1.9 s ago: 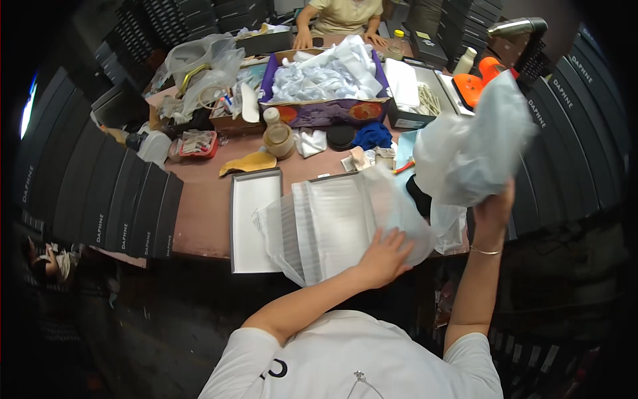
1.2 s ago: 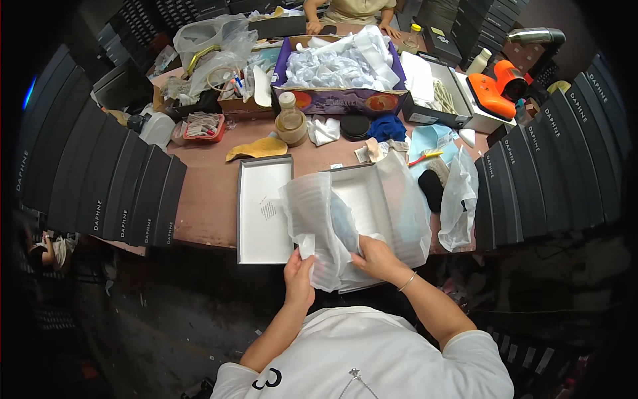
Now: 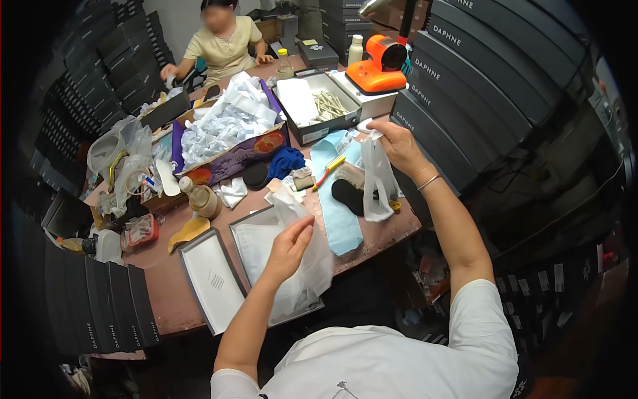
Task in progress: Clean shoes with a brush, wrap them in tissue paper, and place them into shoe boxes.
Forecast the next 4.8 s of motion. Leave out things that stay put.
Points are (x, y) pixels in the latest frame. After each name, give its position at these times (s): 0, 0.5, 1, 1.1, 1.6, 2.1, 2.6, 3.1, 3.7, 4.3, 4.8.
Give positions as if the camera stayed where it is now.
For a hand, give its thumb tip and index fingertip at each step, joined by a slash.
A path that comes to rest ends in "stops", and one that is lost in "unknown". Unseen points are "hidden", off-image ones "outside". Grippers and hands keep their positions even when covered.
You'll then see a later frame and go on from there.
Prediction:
shoe wrapped in white bag: (378, 178) (190, 310) (271, 254) (271, 252) (267, 252) hidden hidden hidden hidden hidden hidden
translucent white wrapping sheet: (296, 249) (252, 259) (252, 259) (252, 259) (265, 261) (254, 256) hidden hidden hidden hidden hidden
gray shoe box base: (274, 261) (274, 261) (274, 261) (274, 261) (274, 261) (261, 269) (272, 272) (273, 275) (374, 207) stops
gray shoe box lid with white logo: (213, 280) (213, 280) (213, 280) (213, 280) (206, 278) (303, 252) (268, 266) (264, 271) (381, 197) stops
yellow-handled brush: (367, 188) (367, 188) (367, 188) (367, 188) (367, 188) (367, 188) (367, 188) (304, 195) (285, 207) stops
black oval pad: (348, 197) (348, 197) (348, 197) (348, 197) (348, 197) (348, 197) (348, 197) (291, 191) (278, 194) stops
red and yellow wire brush: (328, 173) (328, 173) (328, 173) (328, 173) (328, 173) (328, 173) (328, 173) (305, 158) (300, 165) stops
stained beige rag: (282, 187) (282, 187) (282, 187) (282, 187) (282, 187) (282, 187) (282, 187) (270, 194) (260, 197) stops
left hand: (308, 225)/(311, 219) (212, 308)/(233, 297) (275, 255)/(261, 247) (287, 257)/(281, 250) (240, 301)/(234, 300) (278, 291)/(256, 275) (260, 302)/(258, 297) (254, 326)/(257, 305) (366, 264)/(368, 249) (225, 305)/(222, 296) (230, 322)/(222, 311)
right hand: (380, 137)/(370, 127) (283, 374)/(272, 378) (295, 289)/(295, 265) (297, 287)/(293, 268) (277, 291)/(266, 266) (329, 248)/(327, 238) (320, 225)/(330, 208) (295, 210)/(301, 194) (380, 218)/(381, 198) unknown

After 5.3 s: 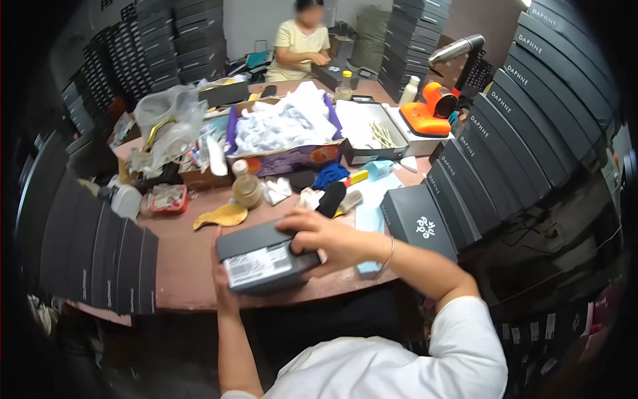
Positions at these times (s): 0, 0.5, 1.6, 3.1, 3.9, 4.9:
gray shoe box base: (267, 265) (262, 272) (257, 261) (290, 279) (294, 265) (298, 253)
gray shoe box lid with white logo: (264, 239) (254, 247) (247, 235) (285, 269) (292, 256) (295, 253)
light blue backing paper strip: (370, 211) (372, 229) (396, 154) (342, 174) (342, 174) (376, 269)
white label on blue backing: hidden (406, 175) (430, 107) hidden hidden hidden
left hand: (214, 271)/(212, 232) (214, 269)/(218, 241) (260, 337)/(268, 304) (240, 277)/(251, 267) (256, 276)/(258, 273) (388, 232)/(378, 245)
right hand: (310, 275)/(298, 253) (398, 182)/(394, 169) (457, 113)/(457, 103) (331, 275)/(314, 249) (331, 245)/(334, 219) (429, 259)/(444, 246)

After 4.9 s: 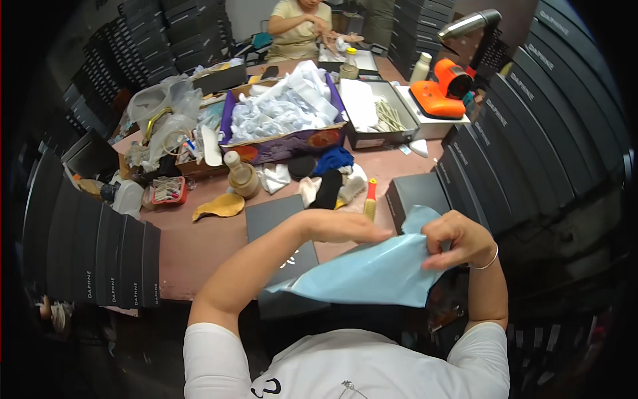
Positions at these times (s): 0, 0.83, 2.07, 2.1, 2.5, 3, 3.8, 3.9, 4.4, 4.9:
gray shoe box base: (282, 249) (282, 249) (282, 249) (282, 249) (295, 260) (274, 272) (275, 264) stops
gray shoe box lid with white logo: (282, 247) (282, 247) (282, 247) (282, 247) (293, 256) (274, 269) (273, 263) stops
light blue backing paper strip: (369, 271) (369, 313) (476, 278) (476, 278) hidden hidden hidden hidden hidden hidden
white label on blue backing: hidden (317, 308) (283, 125) stops
yellow insole-shaped rubber piece: (219, 206) (219, 206) (219, 206) (219, 206) (219, 206) (219, 206) (219, 206) (215, 211) (209, 197) (307, 279)
left hand: (381, 233)/(373, 245) (343, 269)/(342, 278) (233, 139)/(223, 133) (250, 152)/(236, 140) (260, 278)/(253, 275) (272, 304)/(269, 299) (284, 301)/(268, 292) (285, 301)/(268, 291) (291, 302)/(270, 289) (280, 295)/(264, 284)
right hand: (425, 269)/(443, 255) (376, 306)/(380, 304) (396, 312)/(392, 312) (383, 304)/(378, 301) (322, 279)/(322, 262) (310, 286)/(310, 262) (253, 200)/(251, 196) (224, 214)/(222, 208) (199, 192)/(188, 185) (300, 284)/(281, 271)

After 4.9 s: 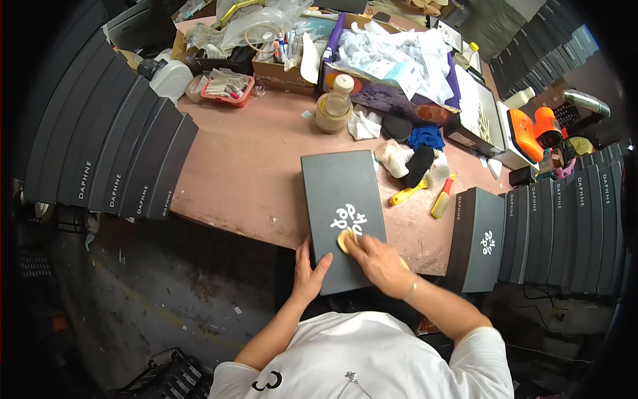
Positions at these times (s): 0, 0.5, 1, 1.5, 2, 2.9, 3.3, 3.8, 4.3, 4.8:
yellow insole-shaped rubber piece: (359, 246) (354, 243) (382, 166) (347, 111) (373, 119) (373, 231) (374, 231) (357, 197) (371, 215) (375, 233)
left hand: (330, 255)/(310, 233) (330, 256)/(310, 235) (332, 256)/(309, 233) (331, 259)/(309, 236) (332, 258)/(309, 236) (351, 271)/(349, 244) (340, 270)/(343, 243) (334, 232)/(333, 209) (339, 246)/(346, 216) (341, 266)/(349, 239)
right hand: (360, 252)/(347, 232) (365, 260)/(350, 233) (372, 128)/(369, 113) (342, 98)/(343, 78) (380, 95)/(389, 77) (366, 258)/(353, 243) (358, 264)/(349, 244) (346, 230)/(336, 208) (353, 244)/(348, 224) (358, 263)/(351, 245)

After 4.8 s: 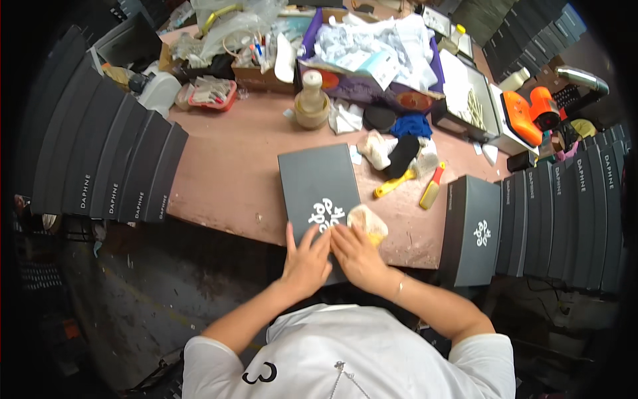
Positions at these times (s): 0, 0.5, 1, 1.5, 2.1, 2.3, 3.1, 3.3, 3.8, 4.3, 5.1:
gray shoe box base: (324, 215) (324, 215) (324, 215) (324, 215) (324, 215) (324, 215) (348, 217) (359, 222) stops
gray shoe box lid with white logo: (324, 214) (324, 214) (324, 214) (324, 214) (324, 214) (324, 214) (349, 211) (357, 203) (259, 207) stops
yellow insole-shaped rubber piece: (362, 225) (363, 214) (343, 196) (348, 215) (359, 222) (338, 190) (261, 99) stops
black slingback high-heel shoe: hidden hidden hidden hidden hidden hidden hidden hidden (347, 190) (387, 179) (324, 248)
left hand: (323, 260)/(329, 232) (326, 257)/(332, 230) (309, 231)/(310, 202) (314, 253)/(320, 225) (327, 259)/(331, 235) (315, 220)/(320, 201) (317, 240)/(312, 225) (314, 236)/(303, 212) (325, 249)/(326, 221) (348, 147)/(345, 123) (300, 237)/(328, 227)
right hand: (340, 256)/(332, 238) (343, 249)/(336, 232) (321, 229)/(315, 207) (330, 246)/(324, 227) (341, 253)/(334, 233) (347, 211)/(335, 194) (375, 238)/(380, 224) (404, 226)/(398, 200) (366, 205)/(372, 181) (394, 170)/(385, 161) (319, 212)/(318, 206)

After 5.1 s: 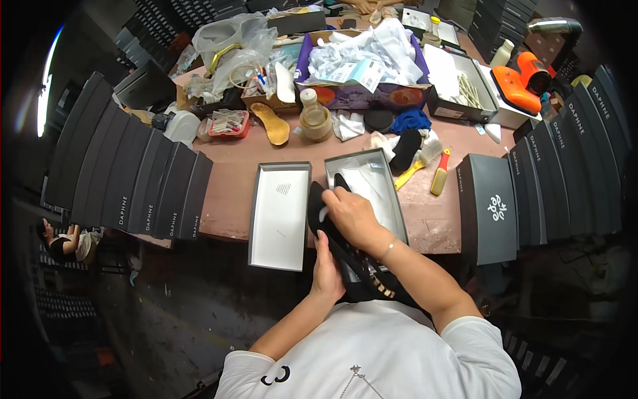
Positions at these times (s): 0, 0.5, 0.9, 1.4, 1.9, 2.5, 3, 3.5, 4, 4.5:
black slingback high-heel shoe: (344, 244) (281, 203) (273, 204) stops
black slingback high-heel shoe: (344, 190) (353, 216) (316, 214) (315, 237) (334, 245) (353, 253) (376, 251) (436, 210) (424, 201) (424, 201)
white toe insert: hidden hidden hidden (375, 207) (344, 221) (349, 229) hidden hidden hidden hidden
white fabric shoe bag: (374, 195) (374, 195) (374, 195) (374, 195) (374, 195) (374, 195) (374, 195) (363, 211) (286, 95) (283, 152)
white fabric shoe bag: hidden hidden hidden hidden hidden hidden hidden hidden (347, 154) (380, 152)
left hand: (316, 230)/(343, 223) (283, 200)/(290, 198) (305, 225)/(333, 228) (285, 227)/(320, 227) (301, 233)/(336, 239) (349, 250)/(358, 250) (363, 245)/(380, 258) (361, 217)/(364, 203) (266, 118)/(272, 108) (368, 232)/(364, 177)
right hand: (332, 208)/(330, 202) (369, 258)/(371, 241) (335, 281)/(333, 261) (377, 215)/(375, 213) (352, 225)/(348, 215) (357, 241)/(338, 197) (370, 223)/(372, 185) (433, 193)/(433, 167) (377, 184)/(377, 152) (387, 189)/(388, 184)

